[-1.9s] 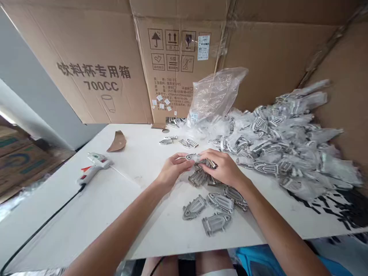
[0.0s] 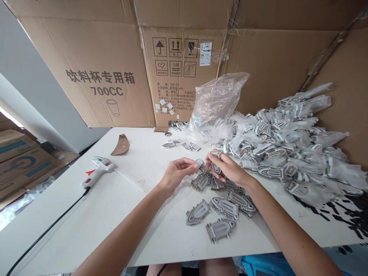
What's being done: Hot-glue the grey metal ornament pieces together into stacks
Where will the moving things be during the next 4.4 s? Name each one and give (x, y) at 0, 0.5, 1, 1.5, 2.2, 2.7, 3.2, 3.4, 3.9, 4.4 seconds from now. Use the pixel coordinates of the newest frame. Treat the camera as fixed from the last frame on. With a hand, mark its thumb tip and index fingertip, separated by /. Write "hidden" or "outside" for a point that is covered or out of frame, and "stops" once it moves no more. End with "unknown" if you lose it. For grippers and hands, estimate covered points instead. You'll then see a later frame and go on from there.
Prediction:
grey metal pointed ornament piece: (216, 163) (205, 161) (201, 164) (200, 163) (202, 163) (201, 167) (264, 194) (267, 207) (264, 207) (262, 207)
left hand: (200, 166)/(196, 167) (202, 167)/(199, 168) (200, 167)/(196, 170) (202, 169)/(196, 172) (202, 166)/(196, 167) (202, 164)/(193, 175) (181, 172)/(185, 159) (180, 173)/(183, 159) (187, 168)/(182, 161) (187, 159)/(184, 158)
right hand: (208, 154)/(208, 162) (207, 165)/(204, 160) (204, 167)/(202, 161) (203, 167)/(203, 162) (206, 165)/(205, 159) (203, 175)/(206, 173) (266, 200)/(269, 202) (268, 215)/(271, 216) (272, 216)/(273, 209) (204, 150)/(204, 149)

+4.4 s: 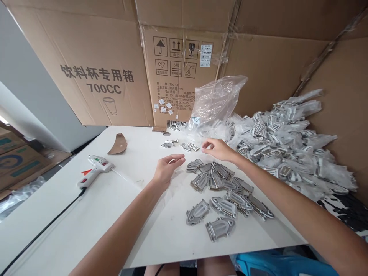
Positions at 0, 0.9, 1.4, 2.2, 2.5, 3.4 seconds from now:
grey metal pointed ornament piece: (194, 146) (194, 156) (195, 160) (224, 177) (271, 195) (274, 198)
left hand: (187, 159)/(184, 158) (193, 159)/(187, 159) (191, 158)/(186, 159) (196, 160)/(195, 161) (188, 148)/(185, 146) (183, 143)/(182, 140)
right hand: (203, 150)/(203, 149) (201, 153)/(202, 154) (197, 155)/(197, 160) (224, 179)/(223, 182) (275, 204)/(278, 203) (270, 203)/(273, 201)

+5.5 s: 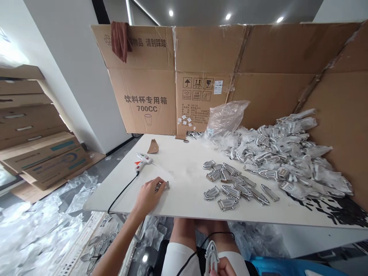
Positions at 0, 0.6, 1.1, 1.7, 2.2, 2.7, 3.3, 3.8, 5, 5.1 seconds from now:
grey metal pointed ornament piece: hidden hidden (211, 224) (201, 214) (199, 216) (200, 215) (203, 215) (199, 221) (191, 214) (190, 212)
grey metal pointed ornament piece: (158, 186) (154, 192) stops
left hand: (166, 182)/(165, 187) (195, 205)/(193, 192) (188, 211)/(193, 212) (199, 216)/(203, 216) (198, 218)/(203, 217) (185, 206)/(186, 209) (191, 210)/(191, 213) (198, 219)/(200, 220) (187, 209)/(188, 211) (182, 206)/(186, 209)

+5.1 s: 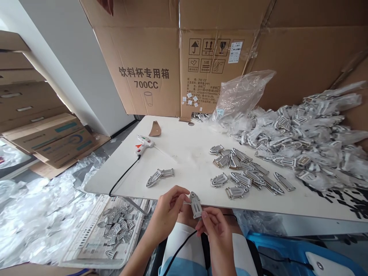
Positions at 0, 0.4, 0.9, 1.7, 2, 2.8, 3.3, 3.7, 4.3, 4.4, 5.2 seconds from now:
grey metal pointed ornament piece: (195, 205) (190, 195) (182, 171) stops
grey metal pointed ornament piece: (154, 179) (154, 179) (154, 179) (154, 179) (154, 179) (161, 178) (198, 186) (207, 195) (209, 197) (209, 198) (218, 202)
left hand: (185, 194)/(190, 196) (189, 207)/(192, 195) (179, 179)/(184, 176) (195, 214)/(201, 214) (190, 216)/(192, 220) (172, 175)/(164, 181) (197, 180)/(190, 181) (207, 193)/(199, 199) (208, 197)/(201, 203) (210, 198)/(201, 204) (215, 194)/(207, 204)
right hand: (203, 211)/(202, 211) (198, 201)/(198, 207) (206, 211)/(202, 215) (207, 216)/(201, 217) (206, 217)/(201, 225) (206, 212)/(205, 216) (211, 213)/(208, 215) (219, 212)/(218, 207) (221, 208)/(220, 204) (219, 207)/(218, 204) (210, 207)/(214, 204)

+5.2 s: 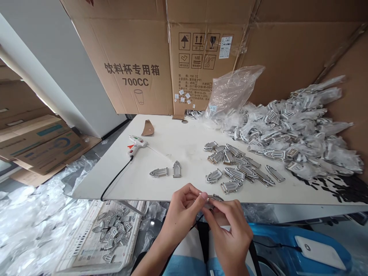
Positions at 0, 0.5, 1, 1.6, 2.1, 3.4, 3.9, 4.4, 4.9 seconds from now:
grey metal pointed ornament piece: (213, 200) (212, 198) (208, 197) (207, 199) (191, 194) hidden hidden (257, 222) (238, 208)
left hand: (210, 192)/(202, 202) (207, 188)/(198, 202) (210, 195)/(204, 191) (205, 199)/(202, 197) (192, 199)/(192, 193) (214, 187)/(202, 194) unknown
right hand: (206, 206)/(209, 202) (207, 207)/(208, 199) (216, 209)/(217, 197) (215, 202)/(215, 193) (211, 201)/(210, 192) unknown

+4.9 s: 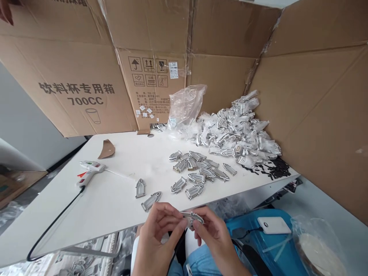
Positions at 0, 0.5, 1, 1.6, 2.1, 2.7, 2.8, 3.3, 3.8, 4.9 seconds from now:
grey metal pointed ornament piece: (192, 219) (189, 223) (190, 213) (191, 210) (188, 219) (189, 221) (188, 222) (189, 222) (190, 223) (186, 217)
left hand: (186, 220)/(176, 216) (183, 224)/(177, 221) (181, 217)/(180, 218) (187, 220)/(190, 213) (185, 217)/(182, 213) (192, 217)/(191, 217) (192, 216)/(190, 218) (191, 218)/(190, 219) (192, 217)/(191, 218) (188, 213)/(186, 221)
right hand: (195, 221)/(189, 219) (193, 225)/(186, 221) (194, 223)/(189, 214) (195, 220)/(192, 210) (197, 220)/(190, 215) (198, 216)/(189, 219) (197, 217)/(189, 219) (198, 219)/(190, 221) (199, 219)/(191, 219) (233, 187)/(230, 185)

